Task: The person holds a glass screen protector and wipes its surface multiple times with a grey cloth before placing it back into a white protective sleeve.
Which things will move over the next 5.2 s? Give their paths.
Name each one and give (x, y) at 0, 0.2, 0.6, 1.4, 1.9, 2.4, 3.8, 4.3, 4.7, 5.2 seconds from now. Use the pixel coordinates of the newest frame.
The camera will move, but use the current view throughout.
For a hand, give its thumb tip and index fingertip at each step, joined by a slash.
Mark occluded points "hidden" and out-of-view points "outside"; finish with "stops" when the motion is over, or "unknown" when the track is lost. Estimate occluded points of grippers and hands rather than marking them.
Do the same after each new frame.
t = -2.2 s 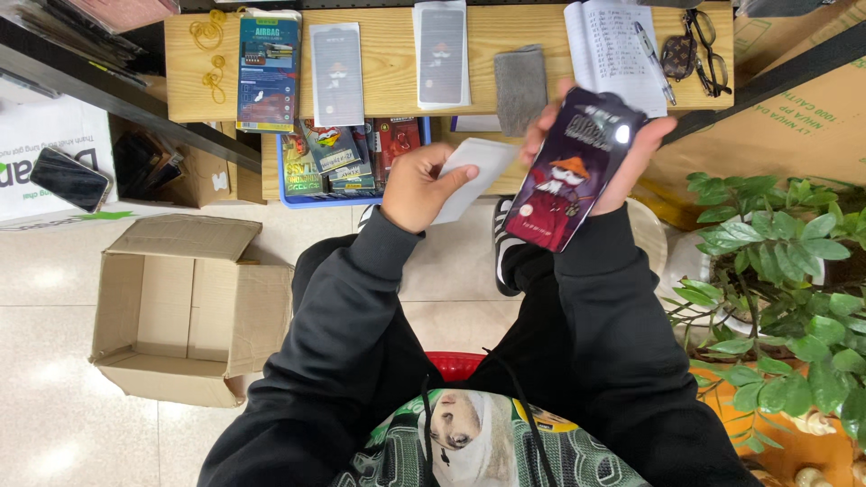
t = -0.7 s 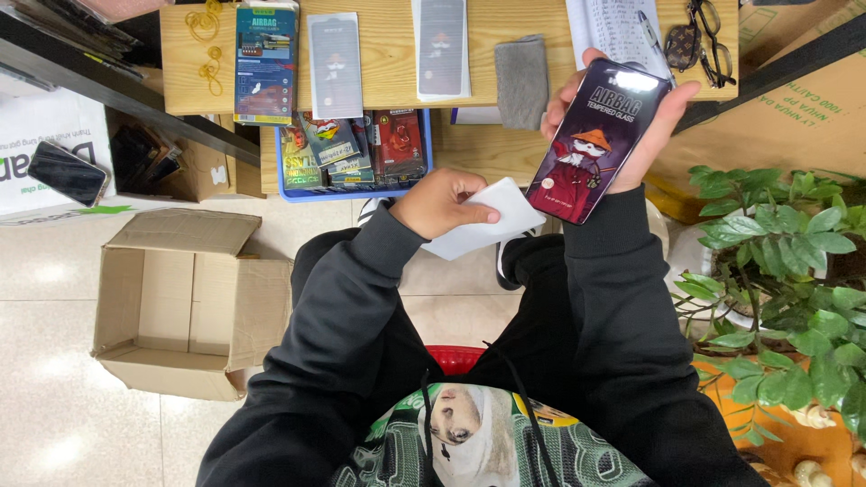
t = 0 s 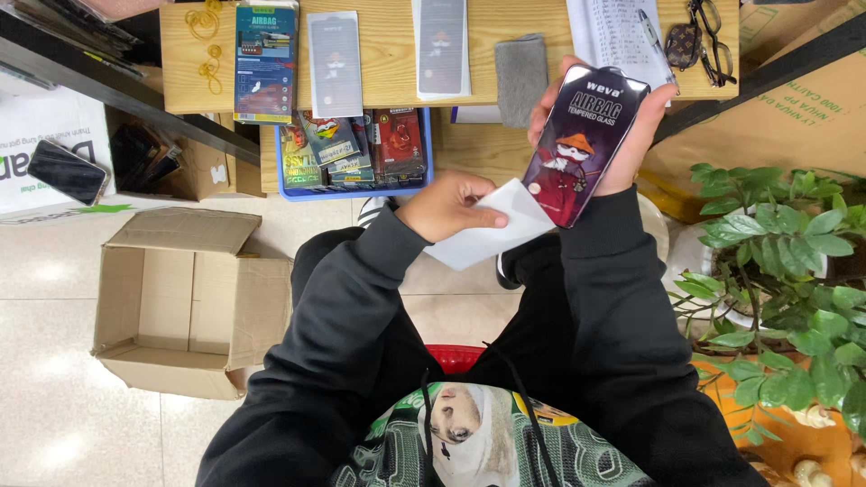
Weva glass screen protector: (583, 146) (580, 131) (568, 129) (501, 181) (451, 130) (467, 124) (462, 120) (460, 129) (476, 124) (473, 124)
white translucent protective sleeve: (490, 226) (507, 243) (517, 208) (501, 181) (451, 130) (467, 124) (462, 120) (460, 129) (476, 124) (473, 124)
left hand: (506, 222)/(493, 222) (518, 220)/(532, 210) (484, 180)/(516, 177) (472, 155)/(540, 173) (439, 129)/(439, 105) (438, 124)/(421, 104) (416, 116)/(392, 70) (411, 118)/(394, 68) (455, 136)/(430, 117) (457, 131)/(421, 125)
right hand: (674, 92)/(562, 66) (670, 85)/(575, 48) (656, 83)/(576, 43) (558, 104)/(523, 102) (460, 163)/(464, 156) (495, 115)/(512, 115) (507, 116)/(520, 112) (497, 131)/(490, 110) (493, 125)/(515, 119) (468, 128)/(524, 126)

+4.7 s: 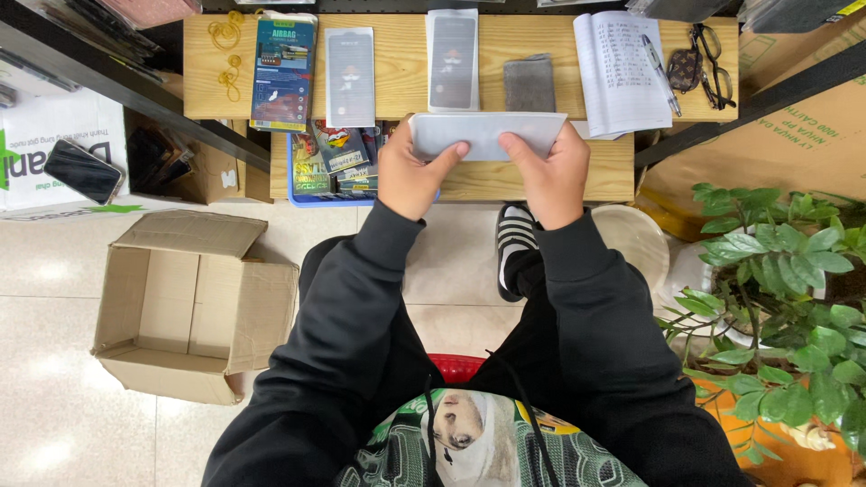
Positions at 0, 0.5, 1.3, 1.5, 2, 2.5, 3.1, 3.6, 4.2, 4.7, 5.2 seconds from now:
Weva glass screen protector: (486, 137) (477, 142) hidden hidden (481, 97) (431, 77) (404, 29) (409, 37) (437, 64) stops
white translucent protective sleeve: (486, 137) (477, 142) hidden hidden (481, 97) (428, 76) (401, 27) (406, 36) (436, 65) stops
Weva glass screen protector: (350, 77) (350, 77) (350, 77) (350, 77) (350, 77) (350, 77) (350, 77) (350, 77) (350, 77) (352, 78) (451, 104)
white translucent protective sleeve: (350, 77) (350, 77) (350, 77) (350, 77) (350, 77) (350, 77) (350, 77) (350, 77) (350, 77) (352, 78) (451, 104)
left hand: (465, 147)/(441, 128) (467, 143)/(432, 136) (434, 122)/(437, 118) (424, 122)/(429, 125) (432, 124)/(408, 99) (475, 155)/(459, 127) (443, 102)/(419, 82) (448, 95)/(427, 85) (392, 107)/(386, 115) (352, 118)/(352, 128) (440, 160)/(438, 149)
right hand: (501, 138)/(523, 133) (478, 140)/(531, 140) (516, 124)/(510, 132) (516, 123)/(508, 134) (527, 113)/(519, 113) (467, 122)/(462, 91) (452, 119)/(446, 81) (458, 91)/(475, 58) (481, 93)/(485, 75) (479, 155)/(475, 151) (473, 145)/(469, 142)

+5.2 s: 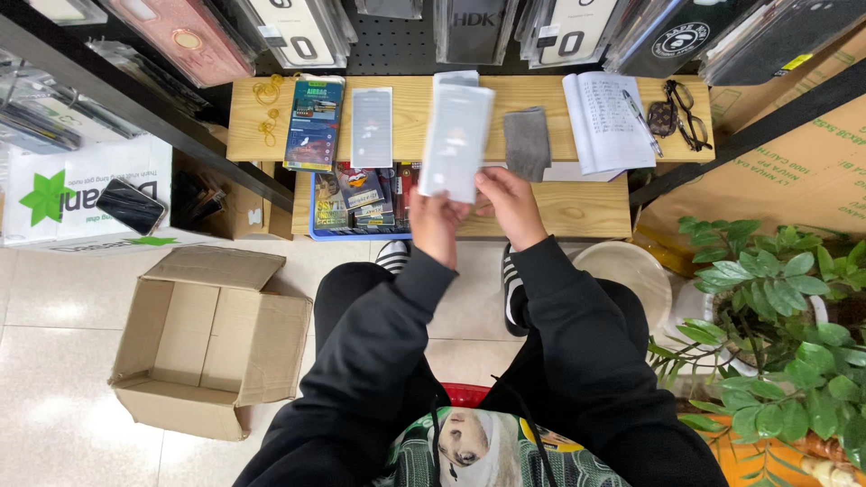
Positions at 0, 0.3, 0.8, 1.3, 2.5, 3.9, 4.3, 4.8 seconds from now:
Weva glass screen protector: (456, 142) (481, 149) (454, 182) (461, 160) (566, 159) (485, 214) (479, 206) (464, 197)
white translucent protective sleeve: (456, 142) (481, 149) (454, 182) (460, 177) (510, 251) (453, 228) (451, 218) (438, 207)
left hand: (447, 192)/(445, 182) (446, 164)/(450, 155) (416, 139)/(483, 146) (427, 144)/(492, 157) (497, 222)/(556, 240) (458, 177)/(518, 198) (452, 176)/(506, 191) (437, 169)/(477, 160)
right hand: (476, 178)/(472, 176) (480, 181)/(473, 187) (462, 211)/(458, 234) (464, 216)/(463, 218) (626, 127)/(589, 103) (542, 159)/(510, 143) (517, 184)/(499, 139) (482, 208)/(462, 164)

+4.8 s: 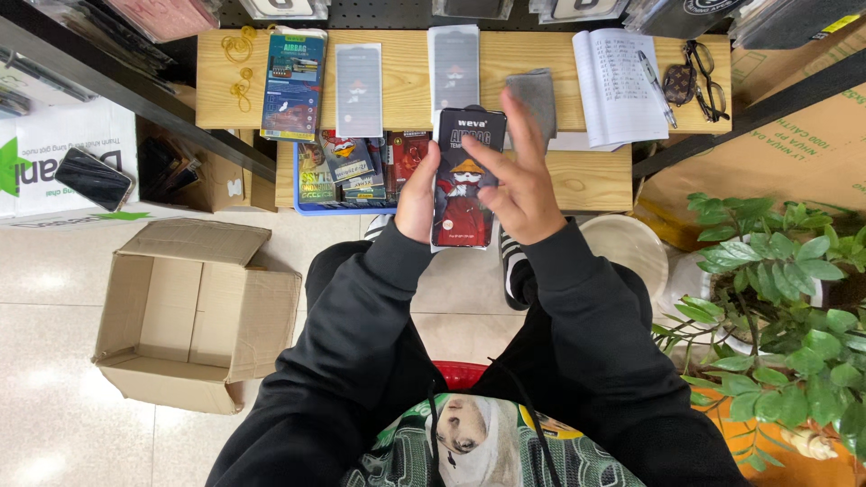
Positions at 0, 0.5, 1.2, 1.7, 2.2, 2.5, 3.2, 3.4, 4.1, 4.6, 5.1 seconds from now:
Weva glass screen protector: (465, 177) (441, 161) (449, 164) (474, 187) (457, 171) (428, 151) (473, 193) (477, 193) (466, 178) (434, 156) (429, 153)
white translucent protective sleeve: (436, 189) (421, 234) (418, 124) (454, 137) (427, 126) (390, 108) (467, 141) (471, 142) (440, 128) (388, 116) (378, 119)
left hand: (434, 143)/(478, 133) (398, 125)/(457, 118) (414, 123)/(465, 124) (452, 154)/(490, 156) (428, 138)/(475, 134) (391, 119)/(456, 124) (459, 155)/(489, 143) (462, 158)/(496, 150) (429, 142)/(483, 146) (401, 134)/(447, 120) (390, 138)/(435, 116)
right hand: (485, 191)/(463, 139) (450, 225)/(427, 178) (445, 232)/(420, 186) (501, 180)/(487, 122) (479, 200)/(485, 132) (421, 272)/(396, 222) (488, 197)/(474, 132) (494, 189)/(489, 123) (501, 167)/(515, 100) (440, 212)/(476, 121) (440, 202)/(489, 119)

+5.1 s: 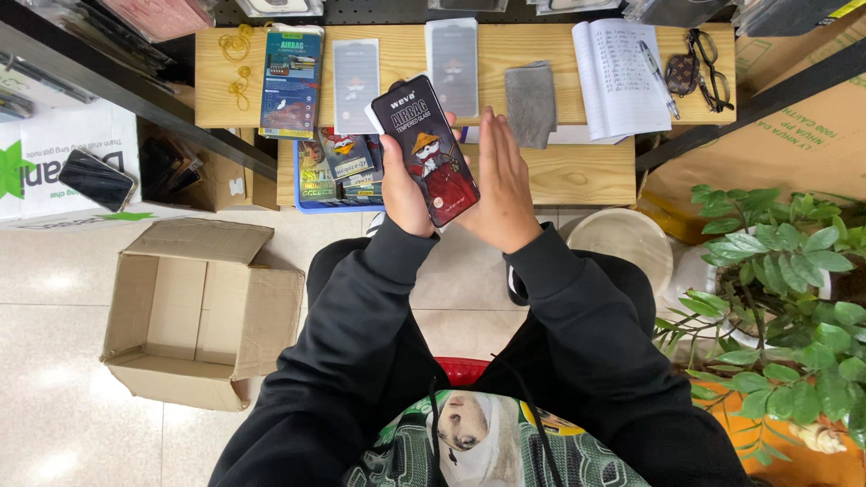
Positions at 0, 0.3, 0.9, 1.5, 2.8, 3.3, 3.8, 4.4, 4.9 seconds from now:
Weva glass screen protector: (426, 150) (429, 150) (444, 168) (490, 183) (478, 184) (426, 157) (440, 167) (419, 146) (413, 141)
white translucent protective sleeve: (374, 116) (373, 118) (402, 151) (466, 190) (453, 191) (463, 209) (472, 196) (446, 160) (439, 200)
left hand: (386, 136)/(432, 112) (387, 140)/(432, 114) (406, 172)/(448, 124) (460, 213)/(501, 154) (451, 212)/(486, 149) (375, 127)/(454, 124) (397, 128)/(476, 143) (391, 123)/(440, 119) (364, 115)/(423, 95)
right hand: (439, 199)/(485, 115) (433, 212)/(481, 116) (440, 252)/(452, 149) (456, 249)/(444, 203) (465, 249)/(452, 171) (574, 136)/(522, 105) (520, 157)/(520, 138) (462, 273)/(435, 201) (456, 223)/(441, 191)

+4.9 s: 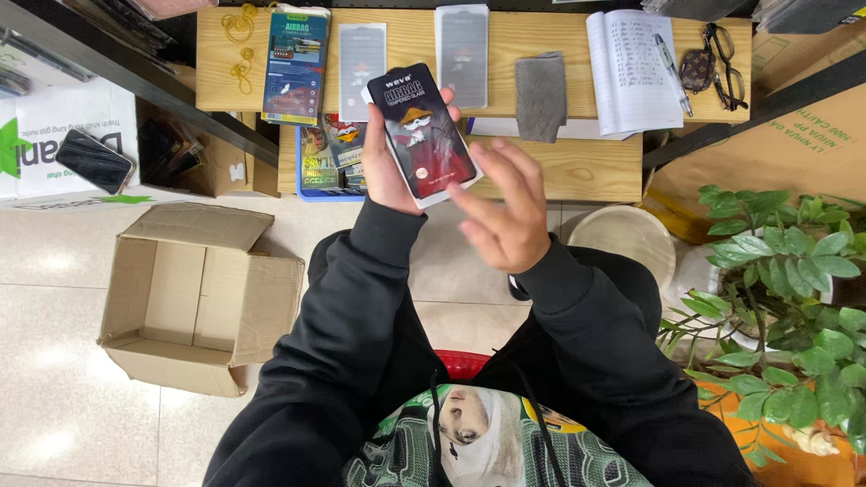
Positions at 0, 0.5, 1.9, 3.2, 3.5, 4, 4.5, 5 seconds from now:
Weva glass screen protector: (422, 131) (420, 132) (438, 145) (488, 188) (486, 174) (522, 169) (542, 173) (535, 175)
white translucent protective sleeve: (447, 193) (442, 193) (403, 101) (481, 140) (467, 138) (497, 155) (472, 155) (479, 156)
left hand: (372, 103)/(433, 83) (370, 104)/(403, 76) (386, 101)/(462, 87) (475, 160)/(508, 147) (463, 154)/(496, 136) (494, 166)/(512, 119) (468, 150)/(468, 99) (475, 155)/(478, 104)
right hand: (464, 218)/(450, 184) (464, 225)/(453, 177) (433, 271)/(407, 220) (512, 183)/(505, 120) (530, 151)/(531, 94) (552, 131)/(534, 93) (600, 130)/(543, 99) (591, 127)/(534, 99)

